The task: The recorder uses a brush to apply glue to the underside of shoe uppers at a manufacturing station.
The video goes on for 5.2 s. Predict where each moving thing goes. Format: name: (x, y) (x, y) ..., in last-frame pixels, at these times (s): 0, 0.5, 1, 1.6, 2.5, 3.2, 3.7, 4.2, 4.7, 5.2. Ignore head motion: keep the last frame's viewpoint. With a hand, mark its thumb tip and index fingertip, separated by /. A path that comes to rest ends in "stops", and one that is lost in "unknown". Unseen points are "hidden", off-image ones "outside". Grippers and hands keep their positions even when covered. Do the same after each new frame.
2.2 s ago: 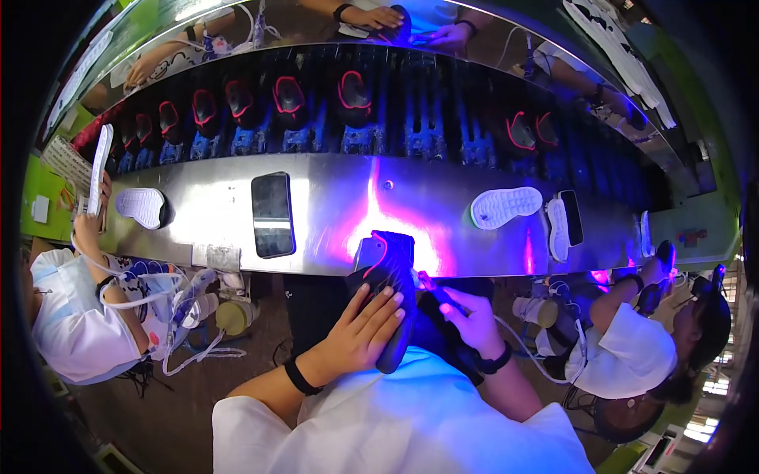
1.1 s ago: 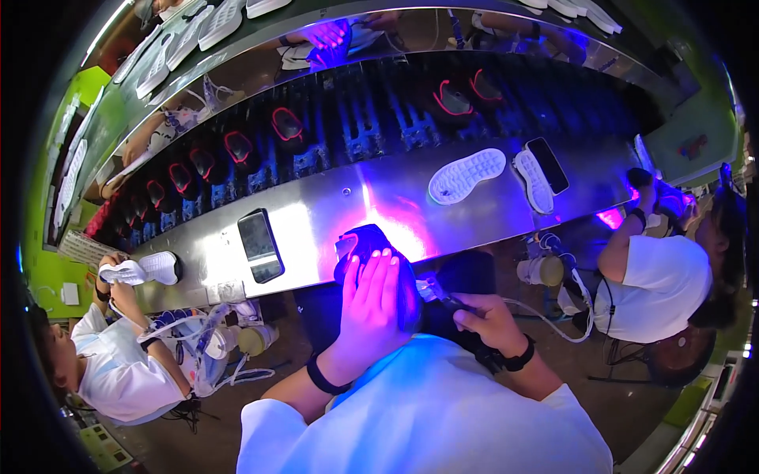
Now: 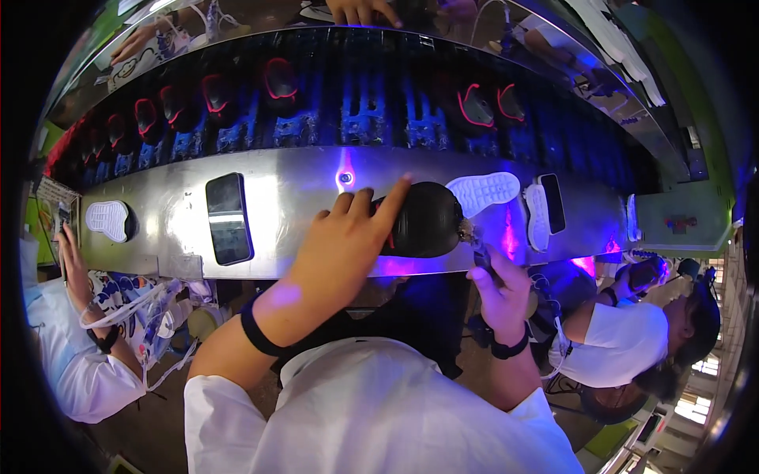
glue brush with hose: (479, 251) (473, 250) (471, 275) (480, 321) (509, 297) (491, 281) (470, 216) (501, 236) (498, 218) (501, 222)
black shoe upper with red trim: (403, 219) (415, 277) (441, 307) (431, 292) (433, 301) (431, 292) (434, 299) (341, 117) hidden hidden
black shoe upper with red trim: (476, 107) (476, 107) (476, 107) (476, 107) (476, 107) (476, 107) (476, 107) (476, 107) (476, 107) (429, 89)
left hand: (378, 259)/(395, 180) (394, 326)/(403, 240) (429, 328)/(426, 271) (426, 296)/(417, 255) (400, 263)/(418, 271) (397, 271)/(452, 312) (410, 290)/(426, 236) (357, 95)/(335, 95) (426, 88)/(413, 78) (407, 70)/(387, 68)
right hand: (469, 273)/(473, 248) (480, 273)/(476, 243) (475, 295)/(474, 268) (488, 336)/(480, 312) (517, 318)/(518, 291) (496, 297)/(495, 271) (469, 251)/(473, 219) (494, 259)/(496, 238) (493, 242)/(499, 221) (496, 240)/(504, 223)

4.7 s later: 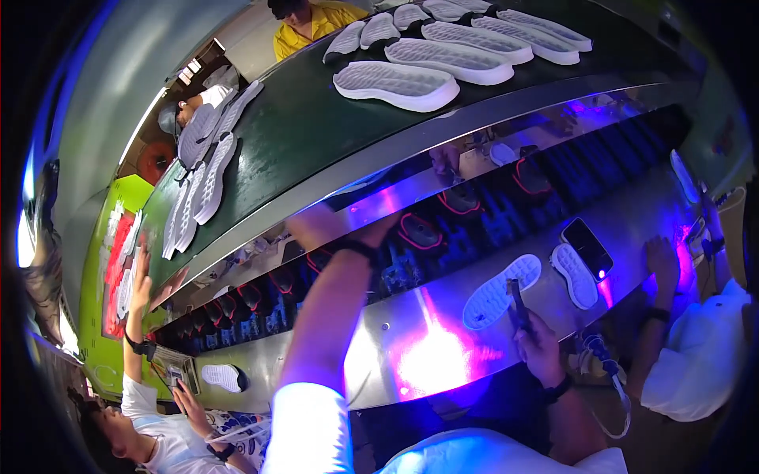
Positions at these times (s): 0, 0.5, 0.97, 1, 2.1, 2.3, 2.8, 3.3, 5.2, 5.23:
glue brush with hose: (519, 308) (521, 312) (517, 305) (519, 303) (462, 358) (469, 368) (478, 380) (485, 406) (503, 330) (502, 331)
black shoe upper with red trim: (419, 231) (382, 239) hidden hidden (346, 262) stops
black shoe upper with red trim: (460, 199) (460, 199) (455, 193) (455, 193) (418, 405) (422, 405) (423, 402) (419, 403) (436, 359) (437, 363)
left hand: (412, 210)/(400, 204) (377, 215)/(366, 218) (442, 175)/(427, 170) (440, 175)/(427, 175) (438, 435)/(423, 416) (434, 432)/(428, 418) (428, 433)/(430, 417) (433, 432)/(427, 409) (441, 393)/(421, 331) (444, 399)/(423, 336)
right hand: (521, 334)/(522, 309) (521, 333)/(524, 312) (515, 329)/(522, 306) (516, 328)/(523, 306) (467, 372)/(466, 354) (473, 380)/(472, 363) (480, 392)/(477, 377) (488, 418)/(484, 401) (507, 350)/(502, 328) (507, 350)/(500, 326)

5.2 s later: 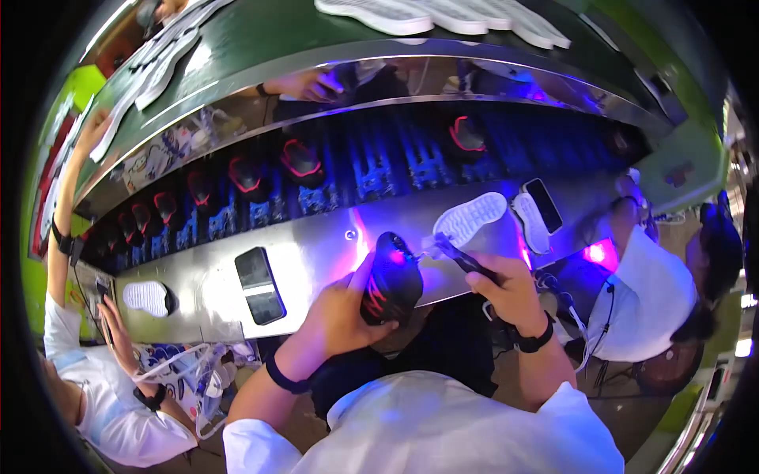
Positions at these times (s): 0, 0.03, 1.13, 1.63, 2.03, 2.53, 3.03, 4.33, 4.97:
glue brush with hose: (463, 258) (462, 259) (468, 287) (476, 323) (506, 331) (496, 310) (465, 305) (485, 256) (490, 238)
black shoe upper with red trim: (390, 281) (392, 285) (432, 326) (415, 322) (416, 310) (415, 328) (392, 327) (385, 240) (320, 149)
left hand: (388, 326)/(374, 249) (392, 332)/(377, 254) (438, 340)/(431, 307) (420, 329)/(409, 293) (417, 309)/(406, 282) (391, 308)/(420, 309) (376, 319)/(421, 342) (387, 236)/(370, 204) (357, 118)/(344, 108)
right hand: (466, 280)/(460, 257) (467, 278)/(460, 254) (478, 310)/(472, 288) (491, 339)/(482, 318) (514, 347)/(506, 327) (514, 326)/(508, 301) (484, 317)/(473, 294) (490, 275)/(491, 253) (493, 263)/(494, 242)

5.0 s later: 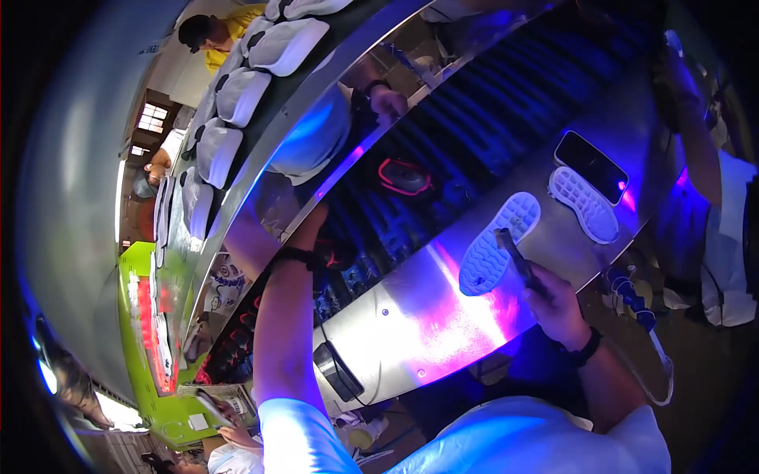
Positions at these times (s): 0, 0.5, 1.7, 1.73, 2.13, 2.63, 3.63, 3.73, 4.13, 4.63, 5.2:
glue brush with hose: (519, 262) (522, 261) (518, 234) (528, 235) (541, 236) stops
black shoe upper with red trim: (324, 246) hidden (298, 284) stops
black shoe upper with red trim: (404, 177) (378, 191) (329, 259) stops
left hand: (336, 198)/(323, 195) (370, 168)/(368, 176) (432, 416)/(420, 413) (436, 413)/(419, 408) (443, 400)/(431, 393) (502, 427)/(509, 421) (435, 299)/(447, 293) (439, 294)/(450, 292) (364, 344)/(348, 343) (465, 301)/(441, 279) (473, 296)/(464, 288)
right hand: (527, 295)/(525, 267) (528, 295)/(526, 266) (536, 266)/(535, 243) (541, 267)/(541, 247) (534, 356)/(555, 358) (488, 423)/(459, 410) (440, 294)/(433, 282) (444, 292)/(437, 281) (451, 283)/(448, 280) (449, 295)/(438, 270) (456, 299)/(445, 283)

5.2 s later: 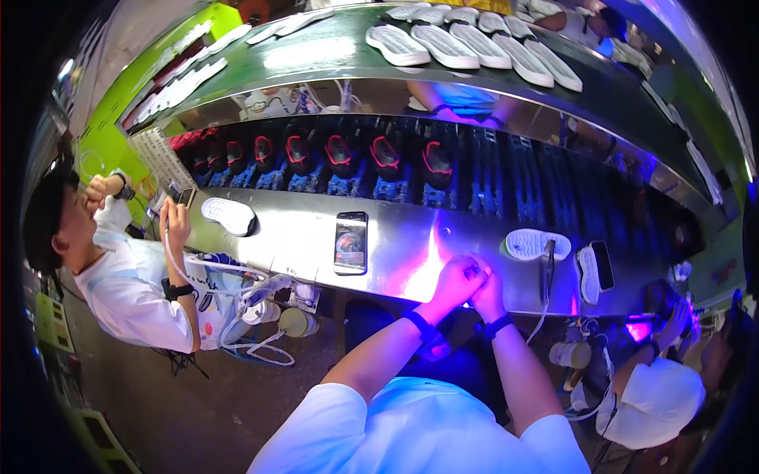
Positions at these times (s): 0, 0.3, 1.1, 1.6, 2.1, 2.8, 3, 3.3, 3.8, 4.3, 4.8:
left hand: (483, 273)/(471, 269) (468, 273)/(464, 272) (485, 284)/(481, 251) (490, 277)/(485, 248) (489, 278)/(485, 254) (498, 308)/(508, 279) (499, 303)/(504, 266) (499, 302)/(498, 260) (498, 268)/(495, 259) (491, 247)/(493, 252) (502, 257)/(500, 251)
right hand: (460, 271)/(462, 255) (455, 276)/(456, 261) (468, 262)/(464, 251) (473, 259)/(468, 248) (481, 256)/(470, 254) (519, 248)/(510, 278) (507, 249)/(492, 259) (498, 258)/(479, 261) (500, 257)/(481, 251) (500, 257)/(482, 246) (502, 252)/(486, 244)

